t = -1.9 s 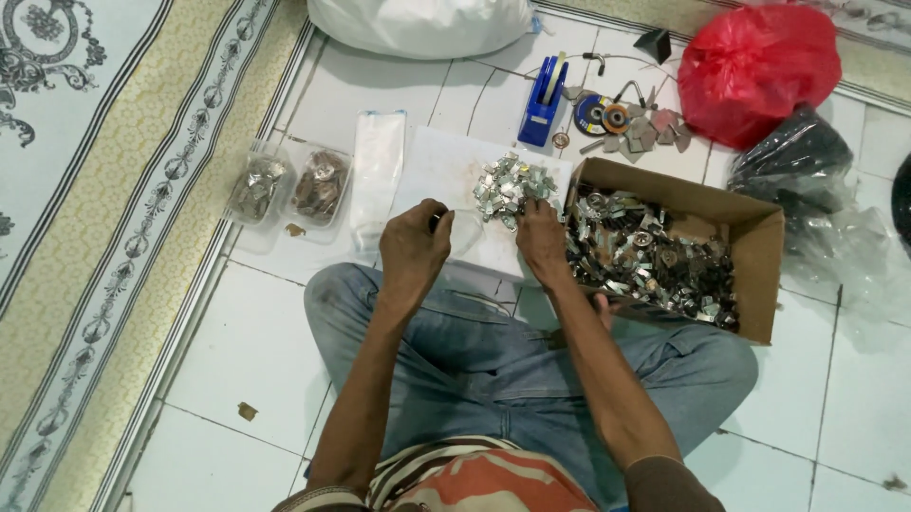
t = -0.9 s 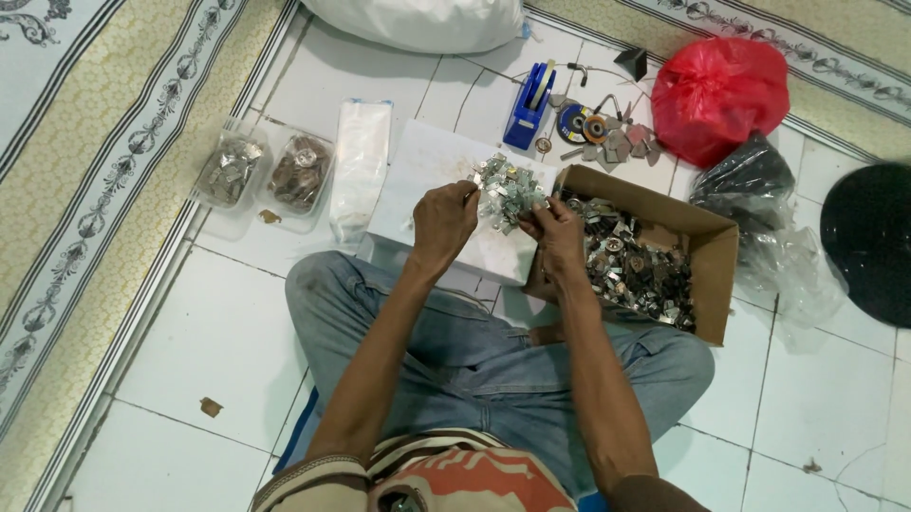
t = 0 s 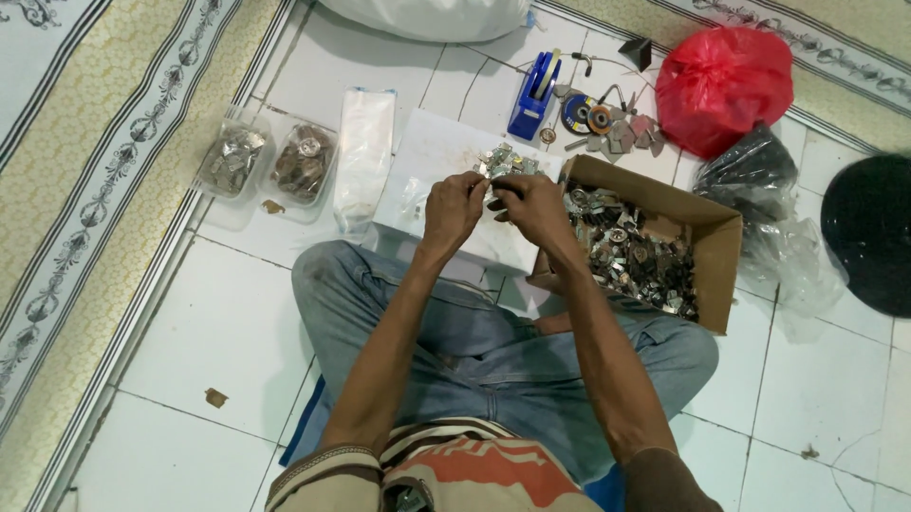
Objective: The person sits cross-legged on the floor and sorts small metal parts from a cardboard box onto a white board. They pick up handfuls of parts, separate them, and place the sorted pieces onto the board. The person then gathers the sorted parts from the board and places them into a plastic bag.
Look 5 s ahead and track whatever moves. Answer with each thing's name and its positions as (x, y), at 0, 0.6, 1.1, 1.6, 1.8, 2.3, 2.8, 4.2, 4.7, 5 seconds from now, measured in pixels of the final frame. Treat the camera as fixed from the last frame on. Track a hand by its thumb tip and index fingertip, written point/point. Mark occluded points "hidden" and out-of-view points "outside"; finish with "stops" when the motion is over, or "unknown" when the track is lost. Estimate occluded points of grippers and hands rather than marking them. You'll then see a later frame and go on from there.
small clear plastic bag: (421, 202) (483, 215) (481, 198) (480, 201) (482, 198) (424, 203) (478, 200) (456, 187) (452, 178) (439, 166)
left hand: (486, 184)/(489, 186) (475, 182)/(477, 185) (473, 180)/(473, 181) (475, 182)/(477, 181) (477, 182)/(479, 181) (489, 179)/(493, 184) (478, 177)/(481, 179) (451, 159)/(454, 163) (449, 152)/(451, 155) (433, 132)/(439, 136)
right hand: (495, 194)/(486, 184) (498, 207)/(525, 172) (510, 207)/(517, 194) (514, 200)/(519, 188) (526, 197)/(530, 190) (503, 195)/(503, 194) (495, 202)/(489, 191) (491, 210)/(517, 178) (502, 209)/(509, 187) (511, 208)/(507, 195)

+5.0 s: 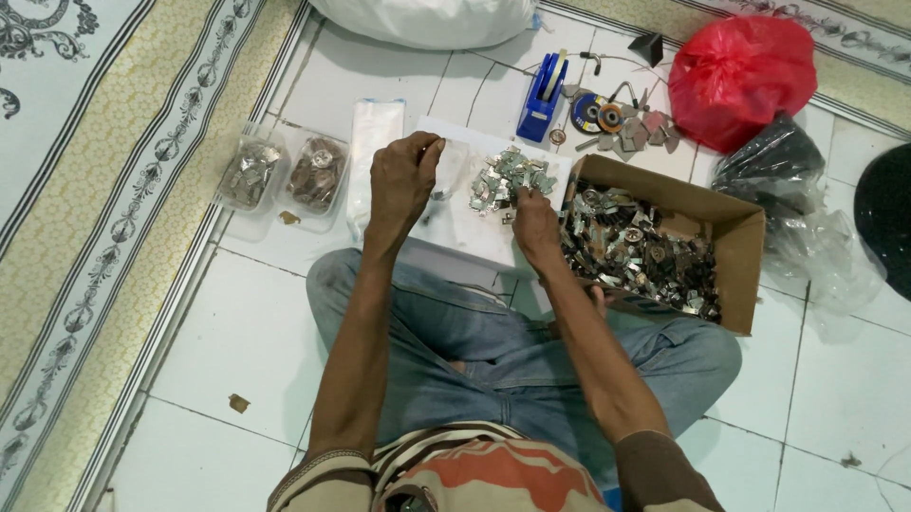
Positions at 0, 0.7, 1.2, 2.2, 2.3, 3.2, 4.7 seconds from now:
small clear plastic bag: (446, 176) (439, 204) (434, 205) (439, 208) (438, 207) (458, 180) (470, 183)
bunch of small silver metal parts: (511, 181) (526, 193) (524, 187) (516, 193) (515, 195) (509, 187) (509, 185)
left hand: (438, 143)/(444, 146) (509, 176)/(512, 175) (500, 173)/(501, 173) (503, 179)/(506, 181) (505, 183)/(506, 181) (456, 144)/(460, 148) (467, 158)/(470, 159)
right hand: (523, 213)/(518, 201) (531, 194)/(542, 184) (534, 173)/(541, 161) (516, 192)/(513, 186) (516, 191)/(512, 186) (507, 229)/(506, 207) (498, 208)/(510, 192)

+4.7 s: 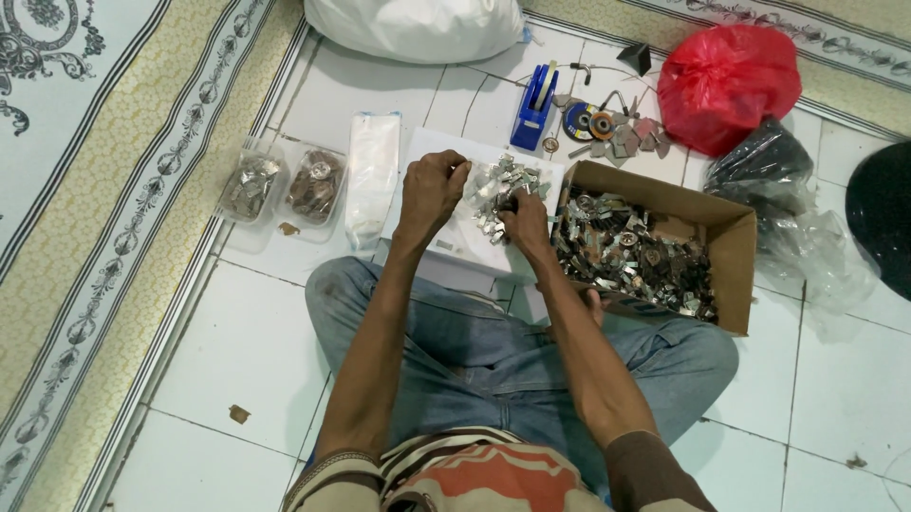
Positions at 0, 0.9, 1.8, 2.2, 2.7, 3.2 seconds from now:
small clear plastic bag: (470, 191) (477, 188) (479, 185) (485, 188) (465, 169) (459, 182)
bunch of small silver metal parts: (508, 192) (507, 197) (490, 206) (489, 215) (504, 195) (504, 195)
left hand: (466, 165)/(469, 166) (475, 168)/(480, 168) (477, 166)/(481, 166) (476, 173)/(480, 176) (455, 143)/(461, 141) (450, 151)/(456, 152)
right hand: (498, 215)/(510, 199) (519, 199)/(526, 193) (490, 182)/(481, 171) (494, 183)/(485, 182) (506, 238)/(518, 220) (484, 227)/(504, 201)

